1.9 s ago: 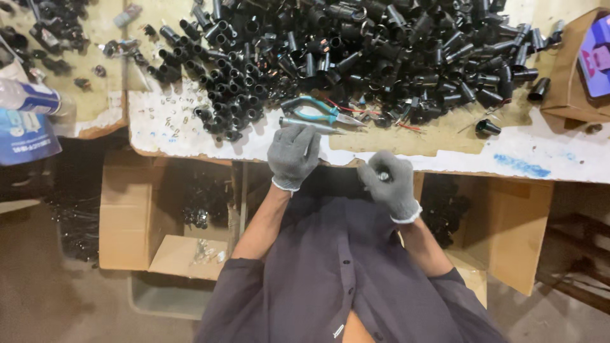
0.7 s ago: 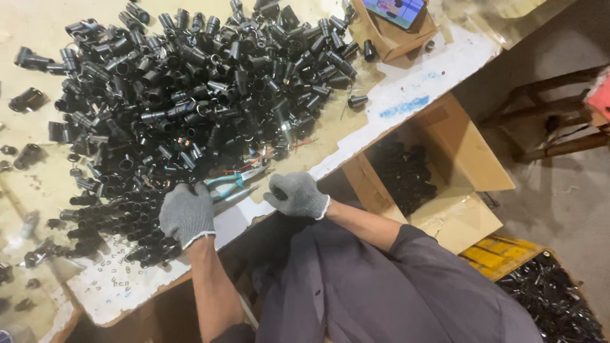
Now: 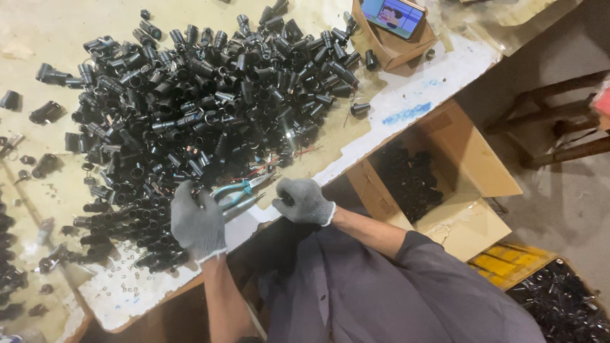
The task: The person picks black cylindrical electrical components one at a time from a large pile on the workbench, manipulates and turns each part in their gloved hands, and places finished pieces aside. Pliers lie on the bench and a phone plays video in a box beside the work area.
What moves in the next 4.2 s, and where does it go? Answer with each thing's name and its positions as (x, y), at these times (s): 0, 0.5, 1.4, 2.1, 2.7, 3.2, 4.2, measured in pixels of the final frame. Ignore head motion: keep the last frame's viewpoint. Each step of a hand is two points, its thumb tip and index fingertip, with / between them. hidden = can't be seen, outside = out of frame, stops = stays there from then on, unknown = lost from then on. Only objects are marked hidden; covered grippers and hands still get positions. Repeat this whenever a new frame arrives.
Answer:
black cylindrical component: (287, 198) (287, 220) (292, 219) (294, 218) (292, 227) (316, 202) hidden
left hand: (203, 190)/(194, 188) (286, 226)/(279, 216) (286, 225)/(282, 214) (291, 224)/(289, 213) (290, 229)/(289, 219) (255, 216)/(250, 207) (247, 203)/(243, 199)
right hand: (273, 201)/(282, 194) (290, 234)/(270, 206) (295, 228)/(269, 198) (302, 225)/(278, 203) (298, 232)/(270, 208) (311, 206)/(301, 195) (323, 175)/(324, 168)

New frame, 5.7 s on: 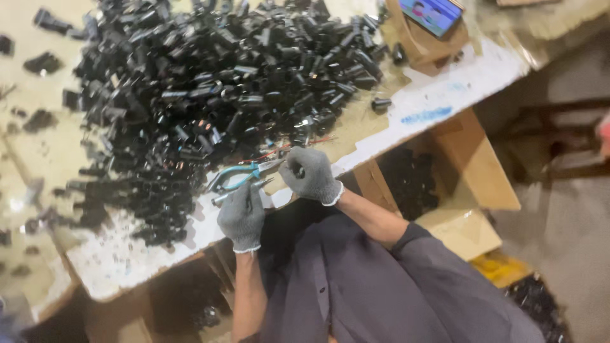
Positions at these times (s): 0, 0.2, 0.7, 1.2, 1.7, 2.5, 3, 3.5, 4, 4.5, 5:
black cylindrical component: (297, 170) (289, 157) (289, 156) (290, 162) (276, 176) (279, 177) (283, 174) (286, 176) (309, 168) hidden hidden
left hand: (252, 186)/(246, 178) (251, 188)/(245, 180) (205, 174)/(199, 178) (211, 164)/(201, 168) (288, 183)/(276, 177) (284, 182)/(281, 172) (282, 174)/(281, 163) (284, 173)/(283, 165) (262, 175)/(257, 166) (262, 184)/(257, 178) (254, 182)/(247, 178)
right hand: (284, 166)/(291, 166) (278, 158)/(278, 148) (273, 156)/(274, 145) (275, 161)/(278, 149) (276, 182)/(269, 160) (279, 183)/(267, 158) (280, 177)/(268, 147) (281, 175)/(269, 145) (301, 166)/(294, 149) (402, 164)/(405, 162) (308, 171)/(310, 158)

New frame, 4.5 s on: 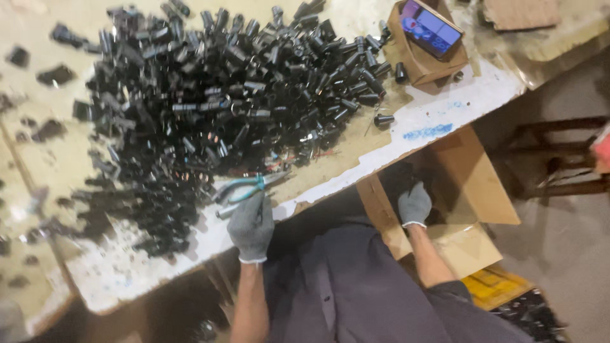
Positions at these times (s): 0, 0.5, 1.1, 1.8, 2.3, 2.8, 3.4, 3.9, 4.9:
black cylindrical component: hidden hidden (304, 127) (309, 181) (355, 202) (368, 198) hidden hidden hidden
right hand: (403, 180)/(407, 178) (313, 186)/(315, 173) (283, 132)/(294, 112) (297, 185)/(302, 177) (336, 190)/(342, 201) (349, 185)/(350, 183) (325, 178)/(324, 175) (317, 126)/(315, 103) (299, 149)/(329, 141)

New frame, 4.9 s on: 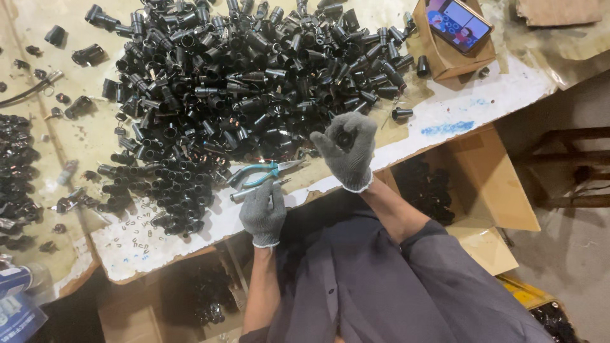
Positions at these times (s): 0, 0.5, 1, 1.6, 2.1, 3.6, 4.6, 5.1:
black cylindrical component: (344, 138) (363, 166) (382, 189) hidden hidden hidden hidden hidden
black cylindrical component with blue end: hidden hidden hidden hidden hidden hidden (357, 119) (368, 131)
left hand: (276, 180)/(271, 177) (275, 184)/(271, 178) (279, 186)/(275, 181) (275, 183)/(269, 177) (352, 274)/(347, 205) (332, 231)/(337, 199) (305, 185)/(300, 170) (305, 187)/(299, 172)
right hand: (316, 134)/(346, 127) (346, 156)/(358, 150) (365, 183)/(365, 163) (325, 167)/(330, 153) (323, 256)/(294, 226) (305, 226)/(298, 217) (358, 130)/(361, 113) (382, 144)/(371, 120)

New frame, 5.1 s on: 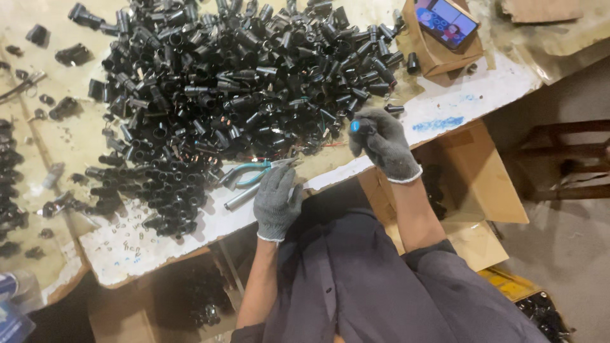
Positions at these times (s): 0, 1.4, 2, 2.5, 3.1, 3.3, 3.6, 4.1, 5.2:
slim silver metal tool: (250, 193) (262, 187) (284, 193) (286, 191) (293, 182) (287, 182) (299, 185) (304, 180) (305, 184)
black cylindrical component with blue end: (360, 128) (307, 175) (304, 185) (309, 178) (311, 171) (311, 164) (313, 170) stops
left hand: (298, 185)/(292, 170) (269, 191)/(264, 181) (286, 200)/(284, 191) (284, 194)/(276, 173) (296, 197)/(294, 183) (285, 198)/(283, 186) (297, 199)/(296, 187) (307, 191)/(307, 177) (306, 196)/(306, 186)
right hand: (374, 141)/(363, 117) (295, 171)/(304, 166) (297, 186)/(293, 176) (302, 180)/(305, 175) (300, 171)/(304, 166) (298, 166)/(304, 154) (300, 167)/(310, 165) (306, 164)/(311, 161) (302, 167)/(309, 166)

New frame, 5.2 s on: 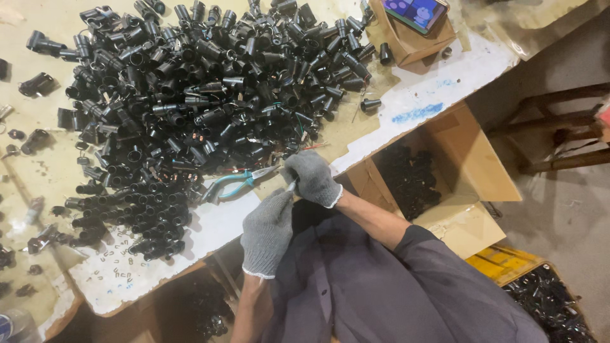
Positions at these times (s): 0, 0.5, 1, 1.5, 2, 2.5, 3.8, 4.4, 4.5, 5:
slim silver metal tool: (289, 190) (288, 188) (287, 187) (287, 189) (288, 183) (290, 184) (302, 186) (279, 182) (282, 181) hidden
black cylindrical component with blue end: (293, 174) (292, 175) (292, 176) (293, 175) (296, 170) (309, 165) (301, 178) (294, 187) (295, 186) hidden
left hand: (289, 202)/(288, 192) (287, 201)/(287, 189) (286, 195)/(285, 184) (288, 197)/(289, 183) (288, 195)/(288, 183) (288, 202)/(288, 192) (303, 202)/(306, 190) (286, 185)/(286, 180) (286, 186)/(286, 180) (297, 190)/(298, 183)
right hand: (284, 172)/(291, 171) (282, 172)/(290, 170) (287, 173)/(289, 171) (288, 175)/(289, 171) (286, 170)/(289, 163) (290, 165)/(301, 156) (288, 180)/(294, 172) (290, 184)/(287, 178) (291, 184)/(286, 177) (287, 194)/(285, 184)

